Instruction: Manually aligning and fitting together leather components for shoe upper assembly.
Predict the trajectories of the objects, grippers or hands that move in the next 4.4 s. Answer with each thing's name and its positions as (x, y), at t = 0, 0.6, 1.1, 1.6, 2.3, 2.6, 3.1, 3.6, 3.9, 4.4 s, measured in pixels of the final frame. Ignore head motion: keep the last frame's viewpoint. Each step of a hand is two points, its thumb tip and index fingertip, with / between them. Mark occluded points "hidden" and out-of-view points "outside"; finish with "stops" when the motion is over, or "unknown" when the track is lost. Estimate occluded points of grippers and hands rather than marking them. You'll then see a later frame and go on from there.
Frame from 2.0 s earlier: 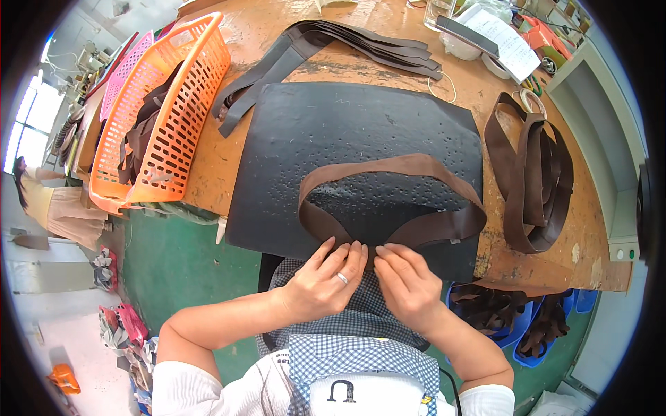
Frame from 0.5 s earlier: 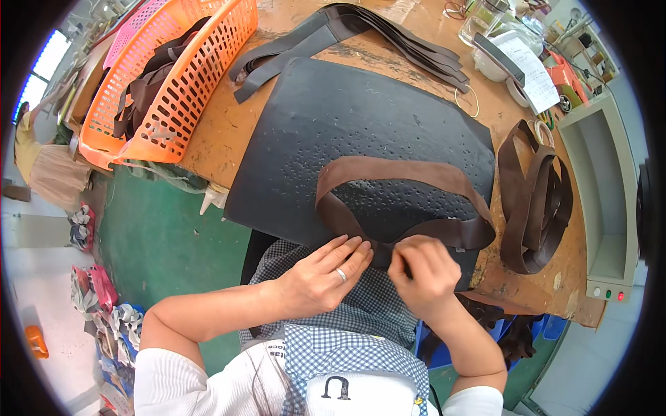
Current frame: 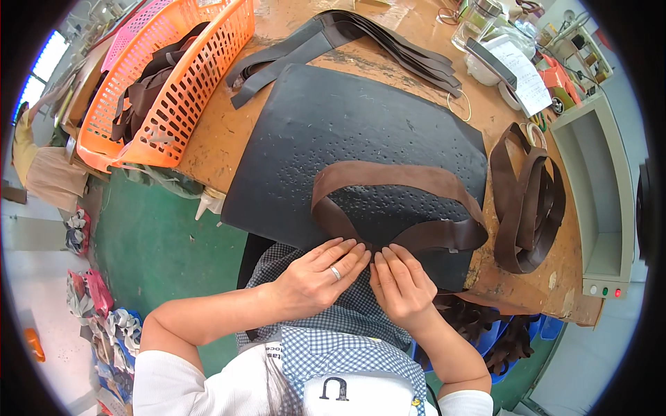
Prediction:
brown leather loop: (398, 175) (397, 173) (398, 177) (410, 152) (436, 154) (438, 265) (482, 209) (451, 261) (426, 280) (442, 224)
left hand: (340, 278)/(364, 255) (344, 278)/(365, 254) (340, 279)/(361, 258) (351, 255)/(373, 234) (409, 205)/(405, 208) (438, 207)/(427, 219) (473, 202)/(467, 209) (464, 210)/(462, 200) (427, 244)/(420, 239) (411, 247)/(400, 235)
right hand: (380, 265)/(382, 256) (381, 265)/(383, 254) (376, 268)/(379, 255) (386, 272)/(385, 247) (426, 206)/(416, 208) (472, 269)/(473, 257) (498, 231)/(490, 234) (478, 240)/(475, 230) (447, 242)/(436, 237) (420, 253)/(409, 244)

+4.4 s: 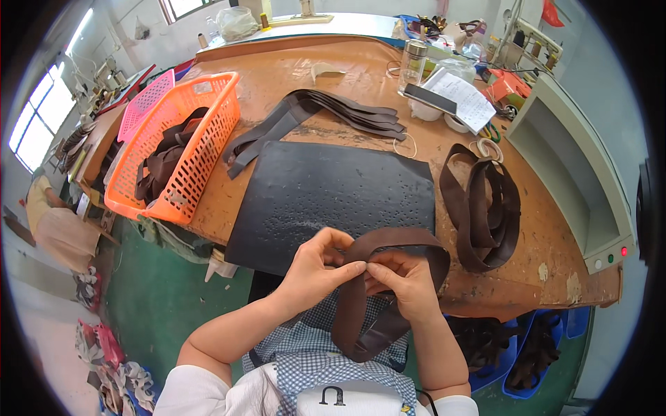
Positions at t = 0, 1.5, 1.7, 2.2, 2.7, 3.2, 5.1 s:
brown leather loop: (387, 239) (379, 244) (379, 242) (379, 241) (397, 238) (424, 314) hidden
left hand: (363, 261)/(355, 255) (353, 253)/(350, 255) (354, 254)/(347, 256) (352, 257)/(344, 257) (370, 257)/(373, 263) (474, 271)/(454, 295) (355, 226)/(359, 223)
right hand: (372, 265)/(365, 261) (368, 258)/(361, 253) (368, 258)/(360, 252) (366, 261)/(361, 254) (377, 257)/(369, 258) (489, 307)/(461, 278) unknown

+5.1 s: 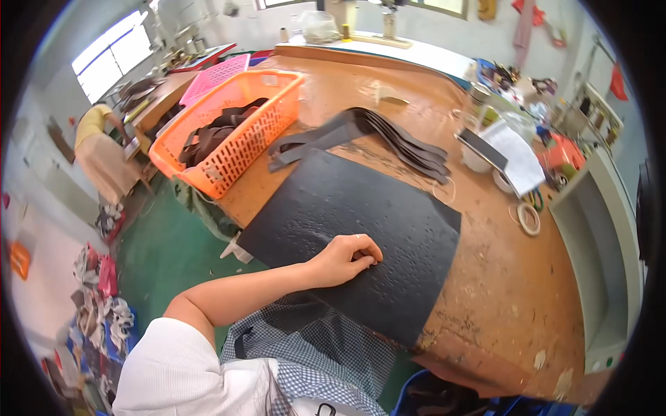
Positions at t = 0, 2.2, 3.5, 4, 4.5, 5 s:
brown leather strip with grey backing: hidden (328, 214) (322, 218) (324, 230) (379, 288) (389, 299)
left hand: (370, 255)/(375, 254) (301, 254)/(302, 253) (292, 251)/(297, 250) (296, 259)/(302, 262) (234, 133)/(234, 133) (237, 140)/(239, 135)

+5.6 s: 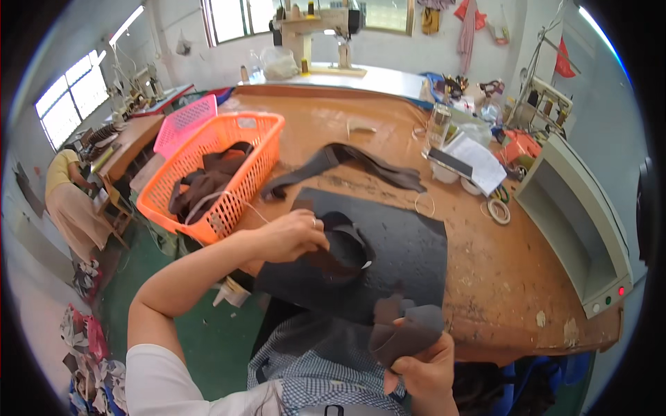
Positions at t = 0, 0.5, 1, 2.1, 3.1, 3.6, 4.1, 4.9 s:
brown leather strip with grey backing: (406, 328) (428, 338) (370, 287) (353, 281) (366, 284) stops
brown leather loop with white tab: (339, 248) (350, 230) (372, 242) (388, 271) (374, 302) (375, 305) (375, 304) (387, 295)
thin white tape strip: (229, 196) (229, 196) (229, 196) (128, 295) hidden hidden hidden hidden
left hand: (311, 251)/(323, 247) (337, 282)/(345, 268) (339, 256)/(361, 235) (145, 351)/(138, 342) (349, 305)/(352, 286) (351, 305)/(358, 291) (350, 305)/(357, 293) (345, 306)/(344, 298)
right hand: (395, 364)/(393, 320) (434, 381)/(433, 343) (366, 291)/(364, 275) (384, 286)/(376, 274) (381, 306)/(371, 285) (378, 310)/(371, 292) (376, 310)/(371, 291) (373, 311)/(392, 291)

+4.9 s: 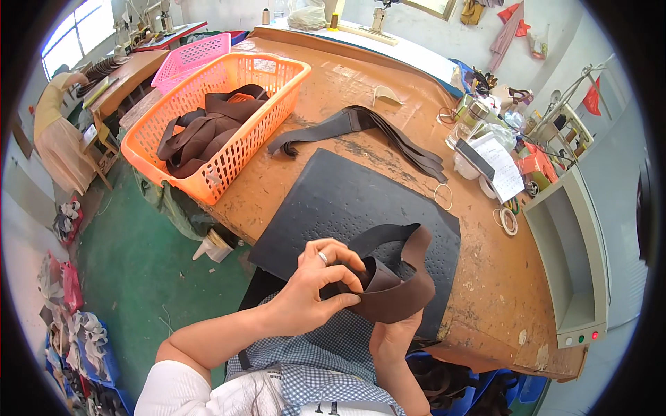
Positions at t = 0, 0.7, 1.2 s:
right hand: (381, 305)/(402, 285) (393, 298)/(392, 274) (386, 290)/(392, 271)

